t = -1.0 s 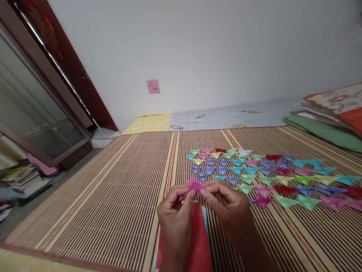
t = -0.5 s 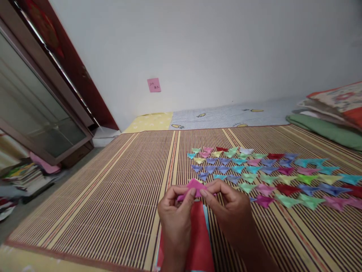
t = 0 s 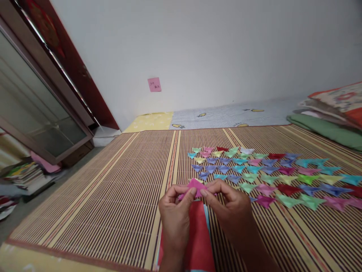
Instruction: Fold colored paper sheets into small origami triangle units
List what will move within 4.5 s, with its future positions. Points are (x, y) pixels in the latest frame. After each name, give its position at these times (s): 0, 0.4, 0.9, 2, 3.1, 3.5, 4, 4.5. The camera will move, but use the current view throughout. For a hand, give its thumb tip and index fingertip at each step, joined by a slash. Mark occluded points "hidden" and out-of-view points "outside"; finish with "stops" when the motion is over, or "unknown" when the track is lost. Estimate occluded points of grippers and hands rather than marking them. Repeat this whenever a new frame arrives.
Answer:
magenta folded origami paper: (194, 187) (194, 188) (193, 188) (194, 190) (203, 193) (208, 193) (198, 196) (195, 192)
left hand: (195, 188)/(192, 193) (196, 189)/(193, 194) (191, 187)/(187, 193) (193, 188)/(186, 193) (211, 195)/(206, 201) (203, 189)/(212, 205) (209, 200)/(204, 207) (205, 192)/(204, 195)
right hand: (203, 189)/(207, 199) (204, 189)/(207, 199) (200, 189)/(203, 186) (198, 194)/(201, 204) (208, 183)/(209, 194) (210, 180)/(211, 190) (202, 193)/(204, 200) (206, 189)/(206, 199)

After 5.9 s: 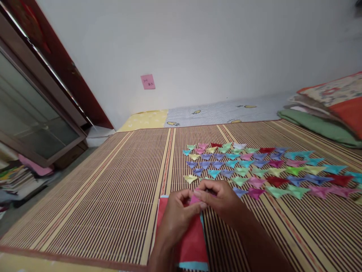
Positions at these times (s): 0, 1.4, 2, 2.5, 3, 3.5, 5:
magenta folded origami paper: (196, 199) (191, 187) (194, 181) (190, 183) (195, 188) (192, 189) (190, 199)
left hand: (207, 199)/(202, 205) (187, 184)/(186, 186) (195, 186)/(195, 182) (192, 186)/(193, 175) (190, 190)/(195, 173) (196, 192)/(192, 173) (185, 181)/(193, 185)
right hand: (196, 189)/(200, 199) (195, 188)/(196, 190) (201, 184)/(196, 187) (196, 185)/(193, 191) (200, 185)/(195, 185) (195, 188)/(191, 190) (195, 193)/(187, 185)

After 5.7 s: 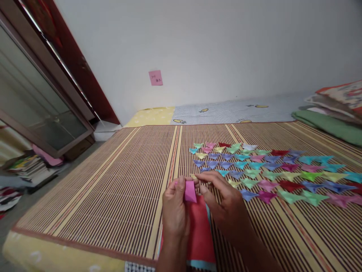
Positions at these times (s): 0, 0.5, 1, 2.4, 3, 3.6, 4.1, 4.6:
magenta folded origami paper: (190, 191) (197, 189) (203, 190) (252, 251) (247, 205) (223, 192) (215, 195) (201, 187)
left hand: (185, 175)/(192, 179) (200, 180)/(203, 174) (199, 181)/(205, 182) (266, 254)/(258, 263) (252, 198)/(244, 211) (224, 182)/(222, 197) (211, 185)/(203, 191) (197, 184)/(197, 180)
right hand: (203, 186)/(195, 180) (199, 184)/(201, 190) (207, 179)/(208, 194) (250, 228)/(250, 240) (246, 185)/(242, 197) (221, 176)/(220, 188) (209, 177)/(211, 186) (208, 170)/(201, 175)

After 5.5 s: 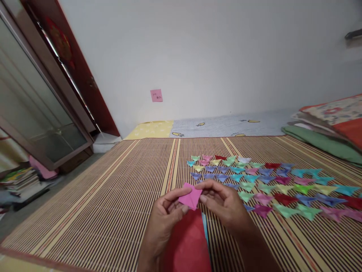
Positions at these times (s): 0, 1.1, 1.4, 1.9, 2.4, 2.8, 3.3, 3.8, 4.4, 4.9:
magenta folded origami paper: (191, 196) (192, 201) (194, 204) (194, 201) (193, 203) (193, 203) (195, 206) (190, 201) (192, 205) (196, 203)
left hand: (191, 206)/(189, 189) (193, 198)/(191, 193) (191, 196)/(192, 194) (192, 193)/(189, 198) (190, 193)/(190, 200) (190, 192)/(188, 197) (194, 195)/(194, 197) (186, 192)/(190, 204) (187, 195)/(191, 212) (194, 198)/(192, 195)
right hand: (200, 196)/(195, 190) (192, 196)/(190, 201) (193, 195)/(192, 203) (195, 191)/(195, 200) (194, 192)/(194, 194) (193, 190)/(194, 185) (195, 191)/(193, 199) (196, 193)/(197, 202) (191, 194)/(190, 200) (196, 186)/(196, 195)

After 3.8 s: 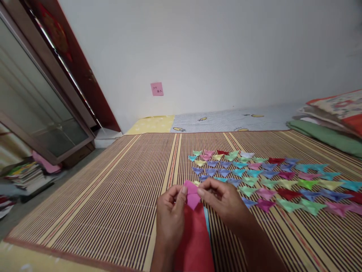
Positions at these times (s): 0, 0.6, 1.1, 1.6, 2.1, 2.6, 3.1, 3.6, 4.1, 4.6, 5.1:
magenta folded origami paper: (192, 195) (195, 199) (199, 198) (199, 200) (186, 194) (194, 205) (188, 185) (192, 186) (185, 195) (188, 188) (188, 189)
left hand: (188, 187)/(193, 198) (190, 189)/(193, 206) (196, 192)/(195, 189) (197, 190)/(199, 200) (184, 185)/(186, 194) (190, 188)/(189, 205) (195, 188)/(191, 190) (187, 190)/(194, 184) (173, 187)/(185, 183) (189, 191)/(192, 184) (190, 189)/(189, 179)
right hand: (198, 188)/(199, 196) (194, 188)/(193, 194) (199, 181)/(198, 189) (197, 182)/(199, 192) (190, 191)/(193, 199) (190, 190)/(189, 191) (195, 184)/(196, 185) (195, 187)/(195, 185) (198, 198)/(186, 194) (193, 189)/(191, 198) (195, 189)/(196, 198)

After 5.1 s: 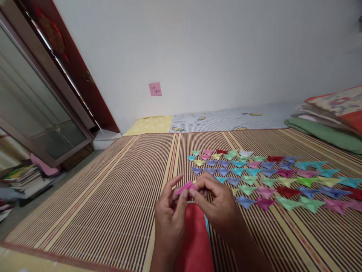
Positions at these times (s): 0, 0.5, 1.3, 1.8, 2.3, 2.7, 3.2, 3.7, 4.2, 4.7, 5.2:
magenta folded origami paper: (186, 189) (187, 188) (185, 187) (187, 189) (191, 188) (195, 207) outside hidden hidden hidden hidden
left hand: (188, 189)/(187, 179) (188, 187)/(189, 186) (182, 185)/(187, 195) (183, 186)/(188, 207) (190, 191)/(195, 205) (197, 214)/(199, 229) outside unknown
right hand: (193, 189)/(193, 198) (192, 188)/(192, 185) (193, 186)/(192, 196) (193, 187)/(196, 201) (193, 189)/(196, 199) (201, 210)/(205, 227) unknown

